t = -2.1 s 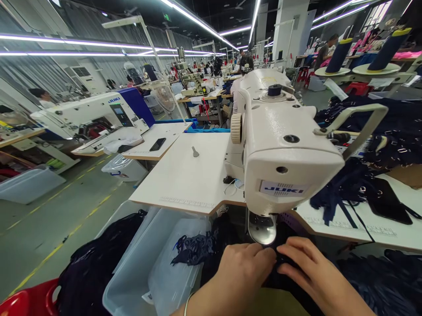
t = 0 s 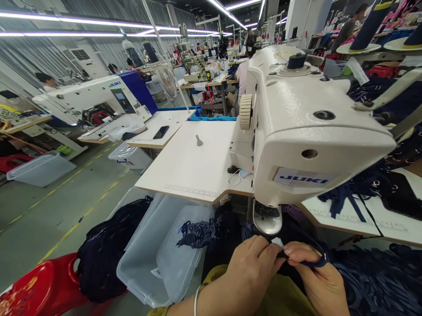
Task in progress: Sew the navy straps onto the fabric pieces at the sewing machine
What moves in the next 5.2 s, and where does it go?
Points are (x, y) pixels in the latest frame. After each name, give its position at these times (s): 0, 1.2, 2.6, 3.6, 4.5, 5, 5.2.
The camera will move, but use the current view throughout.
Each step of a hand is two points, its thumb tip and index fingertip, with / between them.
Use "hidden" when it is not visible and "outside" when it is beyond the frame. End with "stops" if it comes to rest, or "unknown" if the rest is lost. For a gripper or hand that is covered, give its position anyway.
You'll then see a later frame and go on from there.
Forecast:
navy patterned lace fabric piece: (229, 228) (226, 221) (226, 225) (231, 225) (208, 228) stops
navy strap with metal slider: (305, 260) (271, 215) (271, 212) (271, 216) hidden hidden hidden
navy patterned lace fabric piece: hidden hidden hidden hidden (352, 261) (352, 273) (337, 270)
left hand: (283, 261)/(282, 255) (267, 239)/(278, 230) (274, 230)/(273, 213) (271, 251)/(241, 217) (186, 229)/(187, 228) (264, 247)/(267, 251) (296, 253)/(311, 287)
right hand: (290, 257)/(292, 263) (279, 206)/(276, 200) (276, 194)/(271, 199) unknown

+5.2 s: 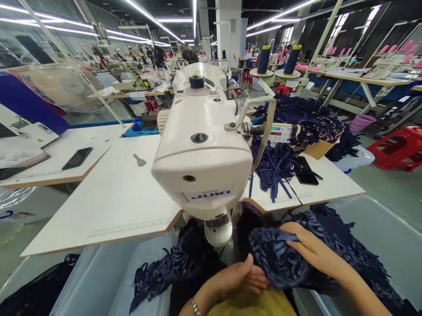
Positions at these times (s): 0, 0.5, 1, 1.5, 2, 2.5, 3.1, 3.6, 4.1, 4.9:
navy patterned lace fabric piece: (277, 256) (262, 266) (249, 249) (226, 263) (228, 261) (229, 262) (229, 260) (231, 258) (242, 245) (227, 275)
left hand: (251, 253)/(269, 277) (197, 235)/(201, 234) unknown
right hand: (287, 239)/(279, 239) (267, 242)/(264, 248) (215, 278)/(205, 275) (226, 224)/(235, 227) (233, 223)/(232, 219) (229, 218)/(229, 223) (229, 219)/(229, 223) (232, 216)/(231, 214) (253, 223)/(252, 222) (220, 228)/(222, 232)

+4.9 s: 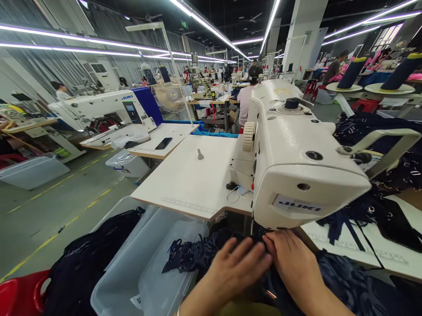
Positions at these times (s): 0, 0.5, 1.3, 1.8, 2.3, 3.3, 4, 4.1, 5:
navy patterned lace fabric piece: (280, 285) (283, 275) (285, 276) (298, 271) (300, 273) (288, 268) stops
navy strap with metal slider: hidden hidden hidden (337, 227) (366, 232) (281, 232) (273, 235) stops
left hand: (245, 257)/(257, 248) (260, 263)/(270, 247) (259, 257)/(270, 245) (251, 252)/(268, 238) (258, 253)/(274, 242) (272, 263)/(278, 256) (270, 261)/(278, 251) (271, 262)/(279, 251) (274, 263)/(281, 251)
right hand: (270, 238)/(269, 242) (279, 229)/(279, 232) (280, 228)/(279, 229) (335, 221)/(332, 224) (366, 222)/(366, 230) (287, 228)/(287, 234) (278, 230)/(277, 234) (278, 229)/(277, 234) (279, 231)/(275, 228)

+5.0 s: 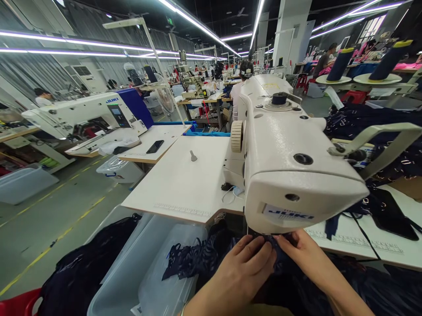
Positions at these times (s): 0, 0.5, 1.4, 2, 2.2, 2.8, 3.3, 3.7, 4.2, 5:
navy patterned lace fabric piece: (285, 274) (286, 274) (287, 271) (290, 272) (291, 271) (289, 270) (289, 270) (289, 269) (291, 269) (284, 259)
left hand: (271, 269)/(278, 256) (267, 270)/(277, 258) (277, 268)/(276, 246) (279, 266)/(275, 242) (279, 265)/(275, 242) (279, 262)/(271, 241) (279, 268)/(270, 242) (277, 267)/(273, 244) (280, 266)/(273, 240) (268, 259)/(265, 239)
right hand: (275, 233)/(272, 230) (275, 233)/(271, 228) (270, 221)/(264, 216) (266, 217)/(265, 219) (267, 217)/(266, 220) (265, 218)/(264, 218) (271, 219)/(266, 223) (272, 219)/(264, 213) (270, 217)/(264, 216) (269, 215)/(260, 205)

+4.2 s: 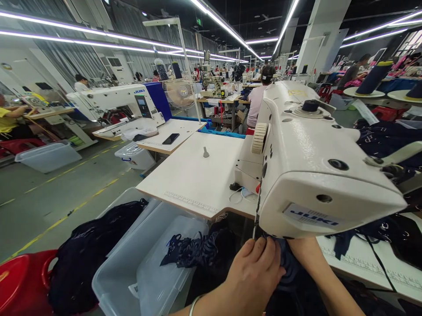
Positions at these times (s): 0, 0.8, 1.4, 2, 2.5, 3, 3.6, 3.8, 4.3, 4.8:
navy patterned lace fabric piece: (295, 276) (290, 265) (267, 253) (264, 282) (279, 301) (280, 304) (286, 309) (296, 308) (287, 307) (287, 311)
navy strap with metal slider: (282, 243) (279, 241) (296, 233) (338, 251) (283, 266) (284, 273) (289, 279) (293, 269) (299, 270) (310, 282)
left hand: (285, 270)/(281, 245) (274, 261)/(273, 242) unknown
right hand: (279, 222)/(272, 220) (278, 219)/(269, 208) (296, 215)/(287, 213) (347, 257)/(337, 257) (288, 274)/(283, 271) (288, 276)/(278, 273) (289, 272)/(283, 278) (298, 271)/(291, 259) (302, 303)/(291, 275) (295, 283)/(295, 285)

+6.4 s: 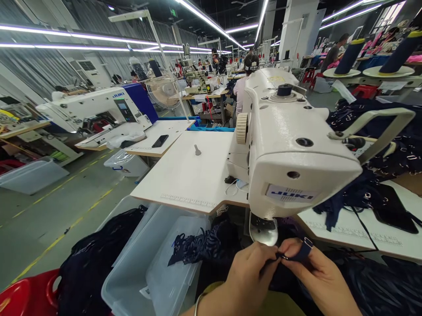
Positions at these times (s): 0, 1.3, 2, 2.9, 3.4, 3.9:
navy patterned lace fabric piece: (282, 283) (276, 265) (284, 258) stops
navy strap with metal slider: (300, 252) (268, 225) stops
left hand: (274, 262)/(277, 261) (262, 252)/(274, 243) (269, 247)/(272, 232) (270, 247)/(272, 228) (270, 246)/(272, 227) (267, 245)/(268, 226)
right hand: (284, 258)/(286, 258) (271, 224)/(272, 215) (274, 212)/(266, 209) (270, 207)/(266, 207) (270, 206)/(267, 205) unknown

